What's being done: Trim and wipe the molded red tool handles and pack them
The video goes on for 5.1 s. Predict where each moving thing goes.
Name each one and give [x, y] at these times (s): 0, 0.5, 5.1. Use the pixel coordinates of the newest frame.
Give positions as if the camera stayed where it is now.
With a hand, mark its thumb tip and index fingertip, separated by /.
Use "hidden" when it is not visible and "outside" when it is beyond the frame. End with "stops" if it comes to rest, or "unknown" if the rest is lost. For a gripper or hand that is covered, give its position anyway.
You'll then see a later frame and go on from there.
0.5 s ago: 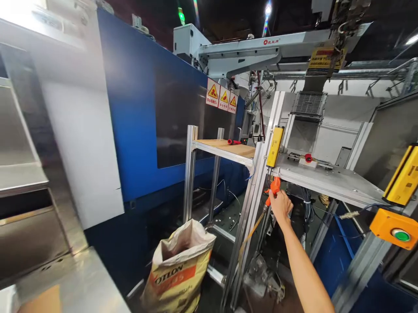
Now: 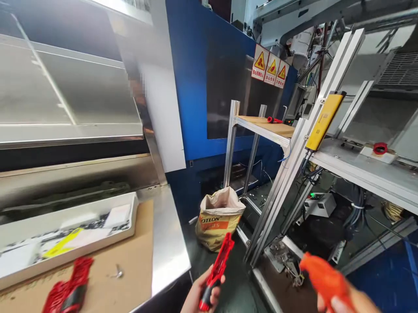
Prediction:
red and black tool handle: [217, 271] [237, 252] hidden
orange air blow gun: [325, 280] outside hidden
left hand: [216, 268]/[220, 279] [237, 266]/[234, 248] outside
right hand: [348, 279]/[327, 256] outside/[306, 300] unknown

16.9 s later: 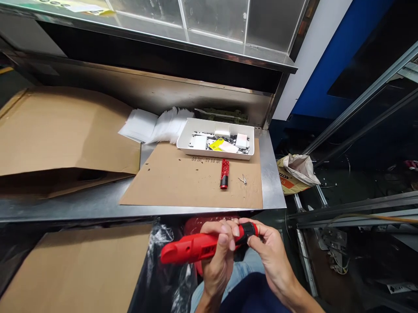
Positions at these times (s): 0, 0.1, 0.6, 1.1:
red and black tool handle: [209, 243] [209, 251] [217, 227] [219, 219]
left hand: [225, 235]/[225, 235] [230, 240]/[229, 238] [208, 208]/[213, 203] [212, 215]/[213, 201]
right hand: [243, 235]/[237, 231] [243, 233]/[237, 230] [255, 234]/[254, 239] [282, 218]/[276, 221]

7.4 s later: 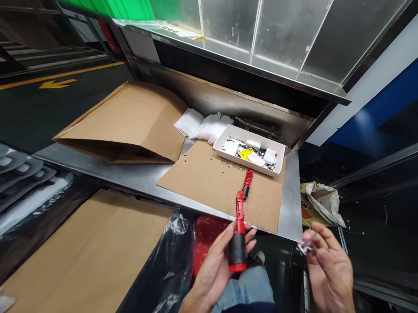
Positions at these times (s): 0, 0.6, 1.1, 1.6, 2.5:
red and black tool handle: [239, 233] [214, 230] [213, 227] [212, 223] [237, 236]
white wiping sponge: [270, 156] [270, 156] [266, 151] [277, 141] [254, 202]
small metal nippers: [305, 247] [263, 195] [260, 192] [260, 192] hidden
left hand: [235, 227]/[243, 219] [213, 227]/[219, 224] unknown
right hand: [309, 243]/[305, 226] [262, 195]/[265, 192] [264, 153]/[270, 152] [278, 143]/[280, 140] [254, 226]/[238, 212]

